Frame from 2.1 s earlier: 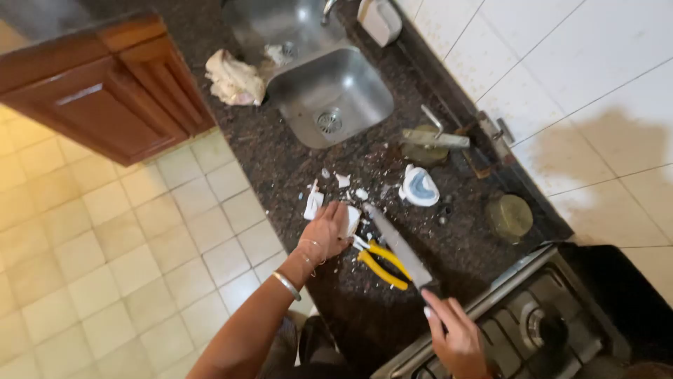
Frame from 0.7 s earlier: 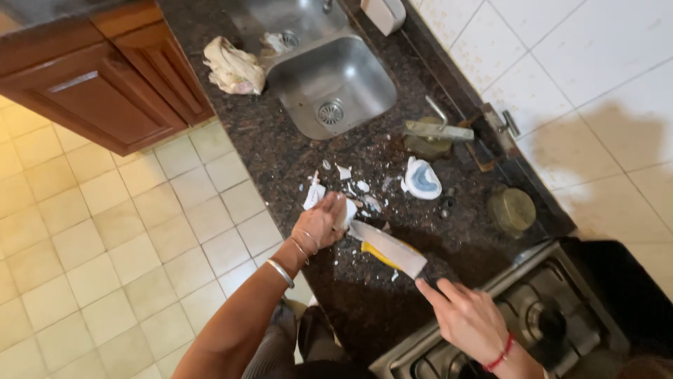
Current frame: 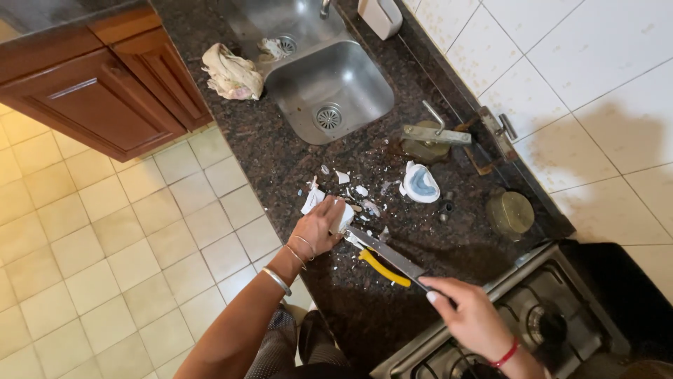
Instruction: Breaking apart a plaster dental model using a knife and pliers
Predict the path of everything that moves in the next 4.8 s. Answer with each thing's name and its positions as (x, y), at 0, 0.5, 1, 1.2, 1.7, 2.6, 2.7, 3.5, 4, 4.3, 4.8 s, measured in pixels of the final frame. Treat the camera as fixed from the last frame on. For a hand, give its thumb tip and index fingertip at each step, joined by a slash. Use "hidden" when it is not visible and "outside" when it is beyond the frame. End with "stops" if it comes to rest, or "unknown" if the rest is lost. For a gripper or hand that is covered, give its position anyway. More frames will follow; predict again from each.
large kitchen knife with black handle: (401, 263) (430, 246) (412, 247) (401, 250) (403, 242) (400, 209) (400, 211) (402, 232) (402, 230) (411, 219) (390, 198)
white plaster dental model with pink and blue inside: (342, 217) (340, 216) (333, 203) (331, 201) (341, 209) (344, 206) (345, 207) (345, 205) (346, 207) (348, 206) (350, 211)
left hand: (342, 236)/(341, 199) (361, 227)/(330, 192) (324, 204)/(335, 194) (313, 202)/(328, 189) (330, 214)/(333, 182) (344, 219)/(333, 196) (344, 219)/(334, 196) (338, 220)/(333, 195) (337, 221)/(333, 195) (338, 216)/(345, 196) (348, 192)/(351, 186)
right hand: (432, 296)/(421, 280) (455, 292)/(446, 272) (439, 292)/(431, 271) (431, 291)/(418, 274) (435, 285)/(420, 266) (440, 235)/(431, 231) (446, 246)/(428, 237) (437, 267)/(424, 255) (438, 268)/(425, 253) (438, 258)/(429, 242) (377, 258)/(382, 233)

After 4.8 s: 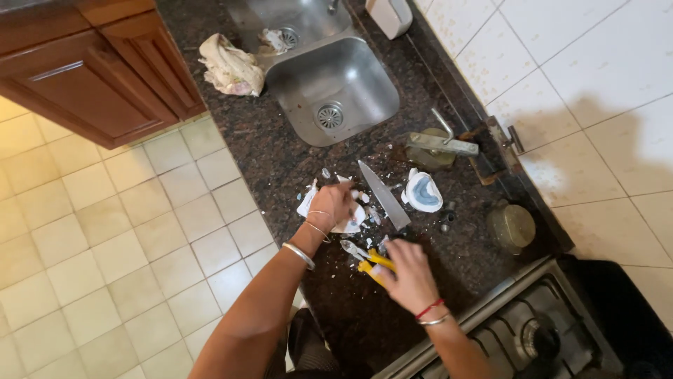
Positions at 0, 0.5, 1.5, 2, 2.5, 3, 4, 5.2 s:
yellow-handled pliers: (372, 264) (388, 263) (376, 255) (363, 268) (362, 269) (385, 259) (376, 257) (369, 264)
white plaster dental model with pink and blue inside: (350, 218) (355, 214) (380, 206) (369, 213) (360, 211) (360, 198) (374, 200) (360, 207)
left hand: (349, 198)/(352, 192) (348, 230)/(350, 193) (355, 180)/(360, 189) (353, 182)/(355, 198) (356, 187)/(355, 205) (352, 180)/(356, 195) (366, 174)/(366, 189) (354, 170)/(348, 191)
right hand: (377, 268)/(383, 243) (393, 277)/(389, 276) (371, 282)/(369, 234) (356, 278)/(352, 256) (351, 276)/(349, 253) (374, 264)/(369, 247) (365, 264)/(359, 235) (360, 275)/(352, 242)

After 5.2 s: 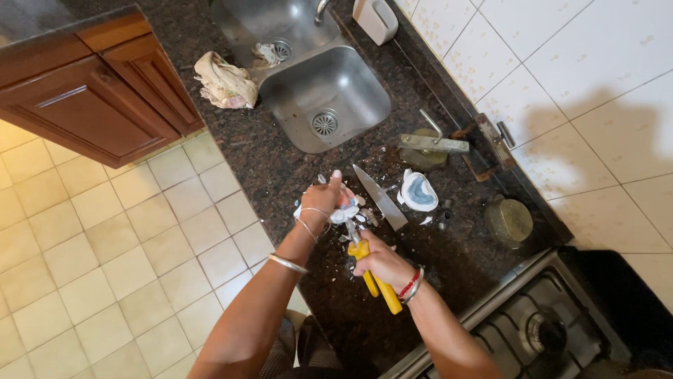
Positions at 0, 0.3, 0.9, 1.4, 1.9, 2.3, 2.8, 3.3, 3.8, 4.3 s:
yellow-handled pliers: (367, 265) (362, 268) (364, 267) (363, 265) (365, 268) (365, 269) (368, 265) (376, 261) (387, 261) (387, 261)
white plaster dental model with pink and blue inside: (344, 207) (347, 211) (361, 208) (361, 208) (361, 208) (361, 208) (361, 208) (361, 208) (361, 208) (392, 179)
left hand: (348, 174)/(344, 194) (350, 189)/(344, 198) (361, 229)/(357, 235) (365, 223)/(362, 236) (370, 230)/(362, 244) (374, 241)/(374, 261) (378, 244)/(371, 265) (383, 238)/(379, 259) (356, 227)/(351, 231) (355, 211)/(352, 197)
right hand: (359, 277)/(350, 244) (353, 277)/(346, 248) (355, 272)/(355, 239) (356, 265)/(349, 257) (359, 272)/(354, 268) (359, 268)/(352, 268) (361, 262)/(354, 263) (367, 263)/(367, 258) (392, 225)/(401, 221) (393, 187)/(395, 180)

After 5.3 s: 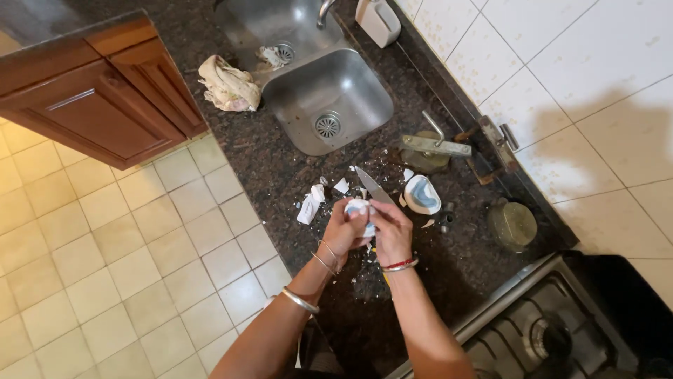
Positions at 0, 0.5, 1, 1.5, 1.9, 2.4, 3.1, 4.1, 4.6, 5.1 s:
large kitchen knife with black handle: (381, 195) (381, 195) (381, 195) (390, 238) (376, 309) (368, 298) (372, 295) (373, 290) (406, 249) (404, 220)
yellow-handled pliers: (386, 276) (386, 276) (386, 276) (386, 276) (386, 276) (386, 276) (386, 276) (386, 276) (386, 276) (381, 258)
white plaster dental model with pink and blue inside: (360, 217) (364, 224) (348, 220) (333, 233) (331, 238) (328, 238) (326, 237) (324, 239) (326, 242) (346, 240)
left hand: (365, 210)/(355, 202) (359, 208)/(360, 198) (349, 227)/(348, 210) (345, 253)/(328, 216) (341, 246)/(326, 216) (339, 249)/(327, 220) (340, 246)/(326, 217) (340, 246)/(325, 215) (338, 246)/(330, 220) (359, 249)/(351, 215)
right hand: (370, 213)/(374, 204) (379, 206)/(375, 203) (398, 241)/(403, 236) (412, 265)/(415, 253) (419, 325)/(405, 300) (416, 322)/(400, 297) (414, 325)/(398, 298) (400, 325)/(391, 300) (419, 286)/(416, 266) (370, 269)/(390, 244)

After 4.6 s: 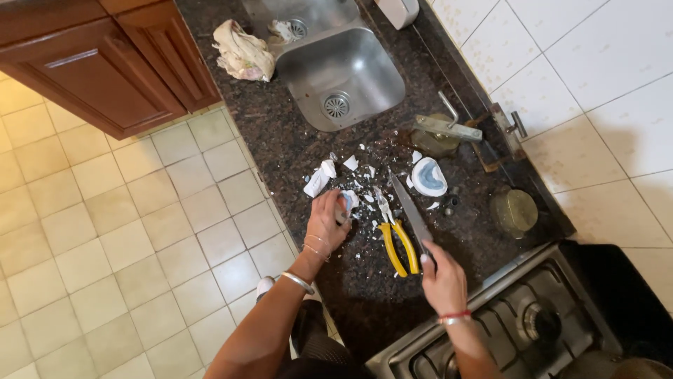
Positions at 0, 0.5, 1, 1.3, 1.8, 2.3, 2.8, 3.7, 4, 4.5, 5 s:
large kitchen knife with black handle: (416, 222) (414, 197) stops
yellow-handled pliers: (394, 236) (390, 231) (406, 230) (398, 224) (385, 223) (386, 234) (384, 231) (390, 223) (392, 224) (392, 228) (405, 221)
white plaster dental model with pink and blue inside: (346, 203) (361, 206) (359, 190) (353, 180) (352, 181) (353, 187) (352, 185) (352, 182) (352, 182) (353, 191) (354, 181)
left hand: (345, 220)/(340, 193) (367, 223)/(361, 190) (361, 210)/(353, 176) (359, 197)/(338, 156) (359, 185)/(348, 172) (365, 195)/(358, 178) (362, 192)/(352, 179) (361, 185)/(353, 177) (361, 188)/(354, 180) (364, 199)/(354, 191) (356, 164)/(353, 168)
right hand: (425, 261)/(423, 241) (376, 243)/(397, 221) (393, 235)/(399, 217) (392, 231)/(394, 212) (384, 239)/(383, 206) (376, 241)/(378, 228) (371, 237)/(372, 223) (380, 233)/(378, 203) (381, 235)/(377, 204) (383, 239)/(378, 220) (399, 237)/(389, 215)

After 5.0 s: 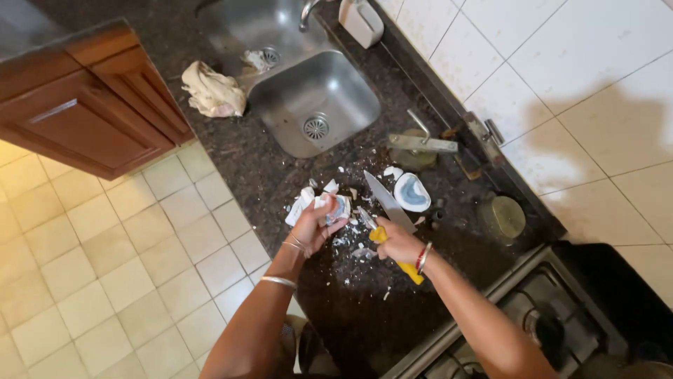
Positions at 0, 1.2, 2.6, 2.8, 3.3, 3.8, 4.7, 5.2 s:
yellow-handled pliers: (388, 243) (368, 263) (355, 265) (355, 266) (353, 266) (359, 262) (372, 256) (378, 253)
white plaster dental model with pink and blue inside: (333, 208) (339, 204) (340, 199) (339, 199) (335, 200) (332, 192) (349, 205) (351, 216)
left hand: (332, 193)/(332, 194) (347, 190)/(341, 186) (338, 185)/(341, 188) (338, 187)/(336, 191) (334, 186)/(332, 191) (332, 181)/(327, 189) (349, 195)/(347, 189) (352, 200)/(352, 200)
right hand: (385, 259)/(374, 237) (356, 270)/(345, 242) (344, 274)/(348, 258) (344, 276)/(344, 259) (336, 273)/(338, 260) (348, 280)/(349, 260) (357, 213)/(362, 203) (372, 199)/(364, 208)

